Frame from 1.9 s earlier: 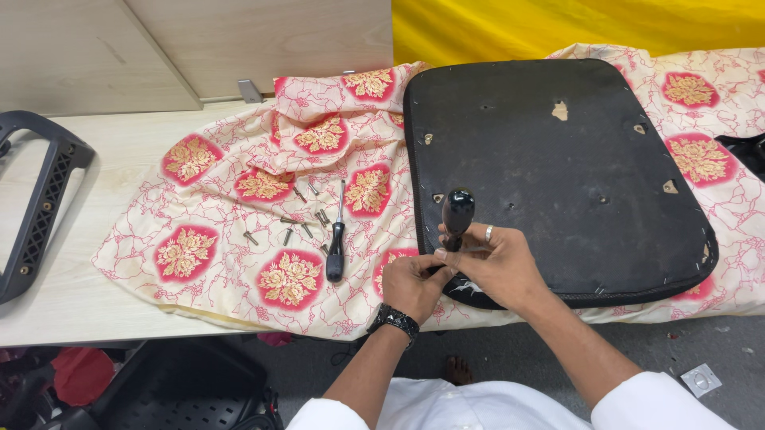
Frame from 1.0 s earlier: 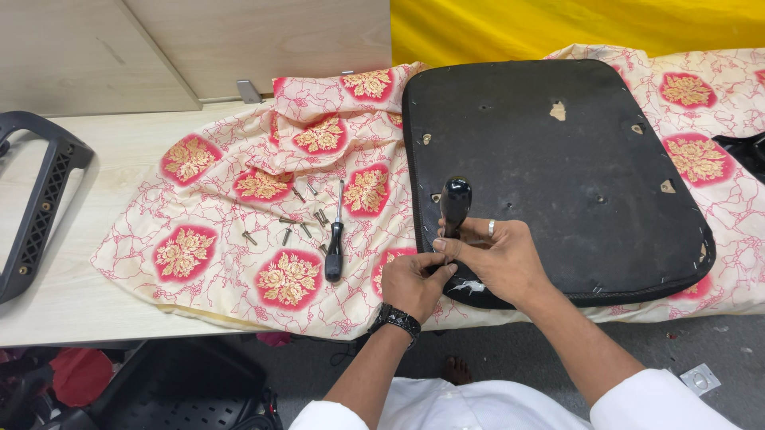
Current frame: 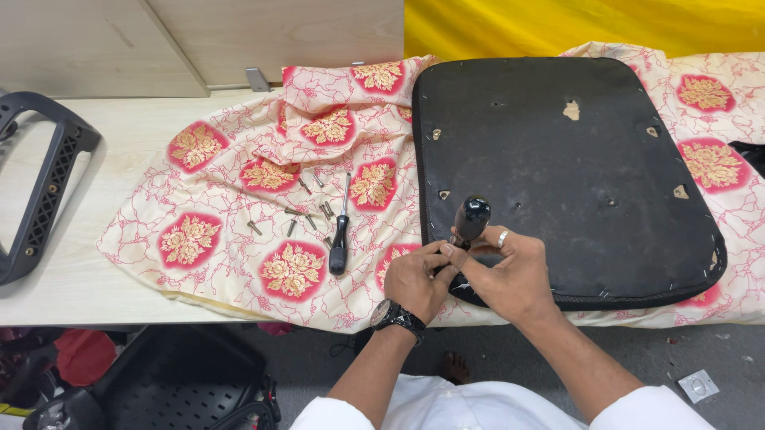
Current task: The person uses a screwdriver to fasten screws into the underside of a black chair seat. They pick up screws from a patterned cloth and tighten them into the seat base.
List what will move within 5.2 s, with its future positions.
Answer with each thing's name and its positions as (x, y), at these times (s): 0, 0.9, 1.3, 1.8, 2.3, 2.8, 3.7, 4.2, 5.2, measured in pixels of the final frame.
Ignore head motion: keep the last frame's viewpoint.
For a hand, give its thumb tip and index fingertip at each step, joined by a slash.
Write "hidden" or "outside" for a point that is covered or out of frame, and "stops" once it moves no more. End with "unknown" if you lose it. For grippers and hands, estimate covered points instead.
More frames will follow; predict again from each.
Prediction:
large black-handled screwdriver: (467, 231) (473, 224) (477, 236) (472, 234) (470, 227) (459, 226) (528, 218) (512, 233) (498, 234)
left hand: (458, 265)/(456, 259) (456, 270)/(450, 262) (458, 268)/(453, 262) (452, 268)/(451, 262) (456, 268)/(453, 261) (453, 264)/(448, 271) (449, 270)/(452, 263) (446, 264)/(453, 256) (388, 272)/(403, 272)
right hand: (448, 252)/(457, 237) (445, 245)/(464, 243) (448, 248)/(455, 221) (445, 249)/(455, 238) (449, 248)/(455, 221) (442, 248)/(450, 228) (526, 215)/(512, 231) (508, 227)/(500, 246) (487, 236)/(497, 253)

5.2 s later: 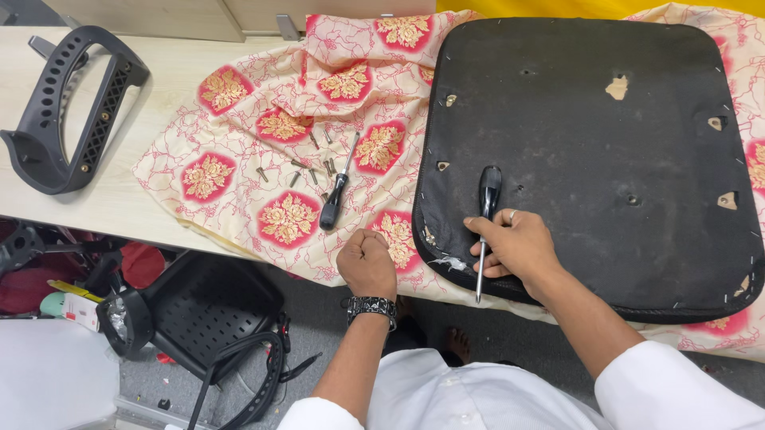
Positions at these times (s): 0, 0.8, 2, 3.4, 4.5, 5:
large black-handled screwdriver: (485, 222) (453, 183) stops
metal screw: (294, 179) (294, 179) (316, 169) (271, 160) stops
left hand: (368, 242)/(384, 245) (284, 188)/(281, 185) (325, 174)/(317, 173) (273, 168)/(264, 167) (300, 170)/(293, 169) (302, 167)/(298, 157)
right hand: (472, 223)/(481, 241) (439, 182)/(448, 195) stops

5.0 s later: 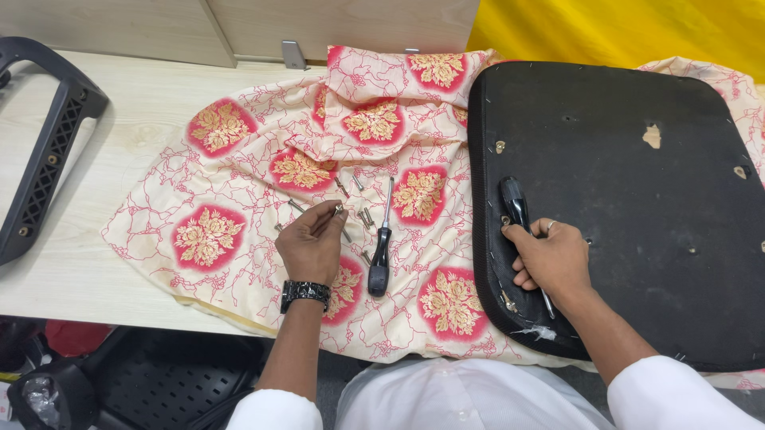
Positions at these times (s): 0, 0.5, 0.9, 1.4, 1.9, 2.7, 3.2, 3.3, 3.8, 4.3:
large black-handled screwdriver: (522, 232) (522, 233) (522, 235) (526, 234) (540, 235) (678, 270) (699, 286) (698, 287) (696, 287) (708, 277)
metal screw: (338, 210) (349, 209) (356, 208) (409, 216) (452, 238) (601, 283) (588, 303) (584, 305) (613, 306) (679, 304)
left hand: (342, 215)/(336, 203) (356, 212)/(346, 206) (364, 210)/(354, 204) (419, 221)/(408, 203) (460, 240)/(448, 229) (586, 276)/(570, 260) (565, 294)/(551, 289) (559, 294)/(547, 288) (583, 296)/(570, 285) (645, 282)/(631, 273)
right hand: (508, 230)/(514, 248) (509, 229)/(515, 249) (507, 230)/(515, 252) (510, 225)/(513, 251) (533, 224)/(524, 246) (690, 252)/(654, 258) (713, 268)/(683, 275) (715, 270)/(684, 277) (696, 274)/(675, 279) (719, 270)/(684, 269)

